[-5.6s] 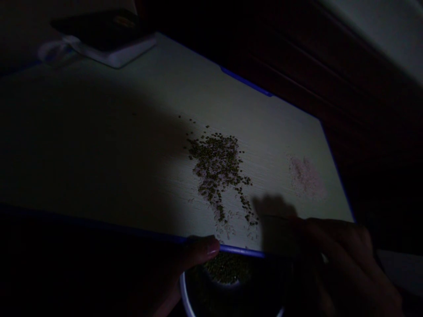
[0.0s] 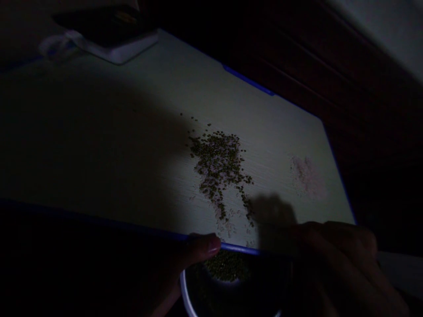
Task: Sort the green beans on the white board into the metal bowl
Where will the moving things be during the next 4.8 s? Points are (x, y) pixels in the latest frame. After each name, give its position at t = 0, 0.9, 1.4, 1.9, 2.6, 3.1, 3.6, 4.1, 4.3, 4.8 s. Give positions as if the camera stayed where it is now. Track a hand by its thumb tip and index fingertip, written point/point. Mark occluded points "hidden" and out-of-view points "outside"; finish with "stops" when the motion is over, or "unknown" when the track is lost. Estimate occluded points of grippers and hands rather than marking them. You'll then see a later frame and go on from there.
metal bowl: (235, 280) (233, 281) (227, 277) (222, 278) (215, 280) (215, 281) (217, 284) (218, 283) (218, 276) (218, 275)
small metal spoon: (278, 226) (274, 215) (288, 206) (275, 251) (277, 228) (273, 244) (284, 228) (282, 234) (291, 219) (295, 201)
left hand: (223, 241)/(216, 249) (208, 222)/(218, 214) (187, 225)/(185, 215) unknown
right hand: (309, 255)/(294, 235) (308, 243)/(288, 224) (300, 214)/(297, 211) (289, 261)/(280, 260) (290, 243)/(279, 238) (284, 265)/(276, 267) (295, 243)/(287, 240) (295, 252)/(286, 251) (297, 230)/(291, 225) (313, 202)/(308, 201)

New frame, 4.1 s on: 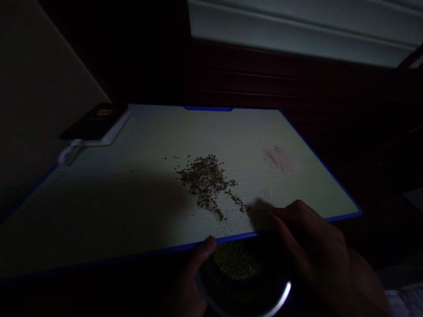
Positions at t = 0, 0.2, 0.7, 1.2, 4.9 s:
metal bowl: (243, 274) (245, 272) (246, 272) (245, 272) (250, 281)
small metal spoon: (266, 210) (273, 198) (275, 183) (267, 178) (267, 177)
left hand: (214, 246)/(213, 242) (217, 262)/(209, 245) (210, 239)/(211, 236) (213, 238)/(217, 235) (207, 245)/(190, 240)
right hand: (278, 218)/(273, 221) (280, 203)/(274, 202) (284, 178)/(286, 178) (270, 176)/(273, 174) (284, 184)/(276, 178)

